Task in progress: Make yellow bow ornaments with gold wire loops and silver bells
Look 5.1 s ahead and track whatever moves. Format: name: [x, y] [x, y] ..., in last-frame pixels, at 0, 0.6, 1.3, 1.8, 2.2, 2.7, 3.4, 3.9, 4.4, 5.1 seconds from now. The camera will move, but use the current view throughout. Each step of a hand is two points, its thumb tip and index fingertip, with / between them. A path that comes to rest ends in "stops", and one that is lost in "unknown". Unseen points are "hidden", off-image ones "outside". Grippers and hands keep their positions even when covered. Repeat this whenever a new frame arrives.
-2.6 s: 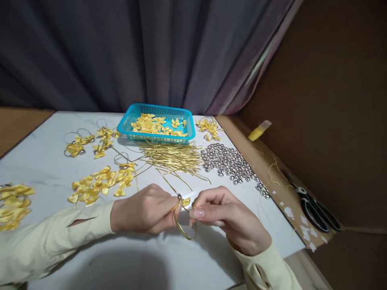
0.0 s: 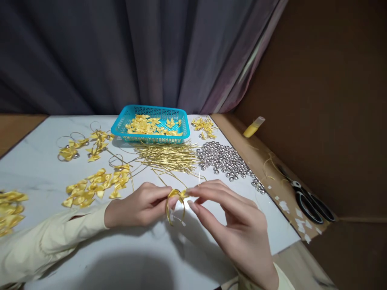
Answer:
yellow ribbon bow with gold loop and silver bell: [180, 197] [178, 197] [179, 200] [176, 191] [174, 195] [174, 198] [175, 192] [166, 188] [168, 182] [166, 181]
left hand: [176, 199]/[166, 213] [176, 200]/[162, 214] [174, 205]/[160, 217] [175, 186]/[164, 203] [169, 189]/[157, 202] [173, 191]/[159, 212] [175, 186]/[166, 207] [167, 189]/[158, 206] [161, 179]/[156, 191] [162, 181]/[161, 196]
right hand: [196, 206]/[189, 193] [191, 210]/[186, 217] [194, 203]/[192, 212] [195, 199]/[186, 181] [181, 196]/[173, 196] [183, 194]/[177, 196] [190, 184]/[184, 190] [171, 185]/[169, 186] [175, 182]/[171, 182] [174, 180]/[169, 181]

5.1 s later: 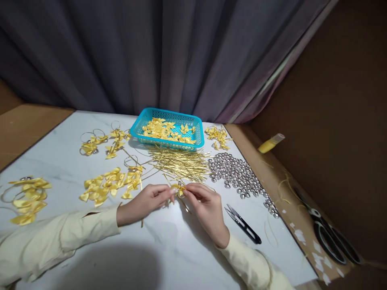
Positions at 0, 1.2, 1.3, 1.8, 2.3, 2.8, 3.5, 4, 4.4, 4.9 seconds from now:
yellow ribbon bow with gold loop and silver bell: [178, 190] [175, 203] [174, 201] [172, 201] [179, 201] [178, 196] [175, 200] [174, 202] stops
left hand: [175, 189]/[171, 204] [177, 196]/[176, 196] [177, 194]/[176, 195] [176, 192]/[176, 190] [177, 198]/[179, 195] [174, 190]/[174, 196] [177, 193]/[173, 200] [175, 197]/[171, 206] [175, 199]/[168, 208] [177, 197]/[173, 203]
right hand: [186, 190]/[182, 191] [192, 207]/[179, 202] [191, 206]/[179, 200] [190, 207]/[177, 202] [186, 200]/[179, 201] [187, 193]/[184, 194] [189, 194]/[186, 195] [180, 201]/[177, 200] [191, 192]/[187, 187] [191, 194]/[187, 185]

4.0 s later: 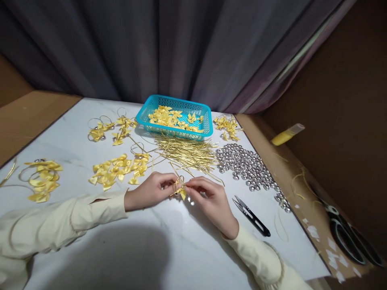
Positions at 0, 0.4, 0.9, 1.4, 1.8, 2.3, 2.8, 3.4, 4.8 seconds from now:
yellow ribbon bow with gold loop and silver bell: [181, 190] [182, 192] [182, 192] [192, 188] [189, 196] [185, 195] [184, 197] [186, 196] [189, 194]
left hand: [182, 185]/[177, 194] [182, 187]/[175, 195] [184, 185]/[180, 191] [184, 184]/[183, 187] [186, 201]/[192, 192] [187, 199]/[193, 198] [184, 200]/[188, 201] [184, 196]/[189, 194] [188, 191]/[185, 197]
right hand: [187, 189]/[184, 188] [199, 181]/[195, 175] [199, 183]/[195, 173] [199, 183]/[194, 172] [199, 189]/[193, 176] [201, 187]/[198, 166] [195, 191]/[195, 167] [197, 191]/[197, 166] [203, 198]/[197, 182]

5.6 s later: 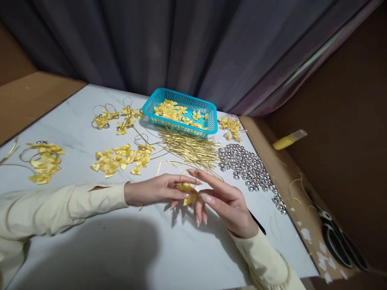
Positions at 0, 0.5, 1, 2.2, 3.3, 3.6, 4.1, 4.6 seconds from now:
left hand: [193, 194]/[202, 187] [190, 195]/[188, 187] [189, 193]/[190, 186] [178, 191]/[194, 193] [188, 201]/[186, 197] [188, 196]/[183, 197] [189, 194]/[184, 197] [187, 195]/[191, 185]
right hand: [206, 199]/[201, 171] [218, 183]/[215, 171] [203, 198]/[201, 188] [197, 192]/[190, 193] [201, 192]/[193, 193] [203, 189]/[200, 193] [203, 188]/[201, 192] [200, 185]/[196, 192]

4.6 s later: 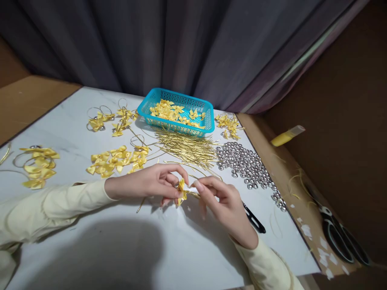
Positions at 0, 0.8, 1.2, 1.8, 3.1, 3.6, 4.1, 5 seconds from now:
yellow ribbon bow with gold loop and silver bell: [182, 192] [184, 197] [185, 202] [185, 193] [179, 182] [179, 178] [178, 176] [178, 185]
left hand: [183, 195]/[187, 186] [185, 196]/[184, 199] [184, 204]/[184, 205] [174, 189]/[184, 193] [160, 196]/[170, 186] [160, 189]/[173, 181] [157, 189]/[172, 181] [160, 195]/[174, 187]
right hand: [196, 185]/[192, 193] [189, 199]/[189, 206] [191, 202]/[188, 207] [198, 211]/[184, 207] [183, 184]/[185, 193] [194, 187]/[199, 192] [193, 238]/[198, 254] [202, 183]/[187, 190]

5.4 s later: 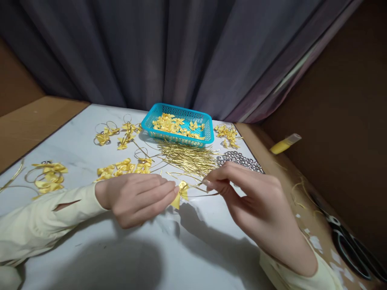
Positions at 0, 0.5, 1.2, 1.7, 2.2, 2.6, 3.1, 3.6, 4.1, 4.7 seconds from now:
yellow ribbon bow with gold loop and silver bell: [181, 193] [181, 191] [182, 194] [183, 198] [186, 202] [185, 211] [185, 213] [186, 210] [186, 211] [183, 198]
left hand: [158, 205]/[179, 201] [158, 202]/[175, 197] [159, 205]/[179, 201] [162, 208]/[179, 202] [163, 200]/[183, 203] [162, 225]/[193, 221] [169, 221]/[192, 225] [165, 226]/[187, 226] [173, 230]/[185, 232] [181, 206]/[190, 193]
right hand: [222, 182]/[208, 192] [221, 175]/[210, 182] [196, 196]/[188, 192] [202, 194]/[191, 201] [206, 203]/[194, 211] [208, 209]/[193, 216] [196, 213]/[188, 223] [189, 213]/[186, 222] [195, 210]/[199, 225] [190, 204]/[191, 216]

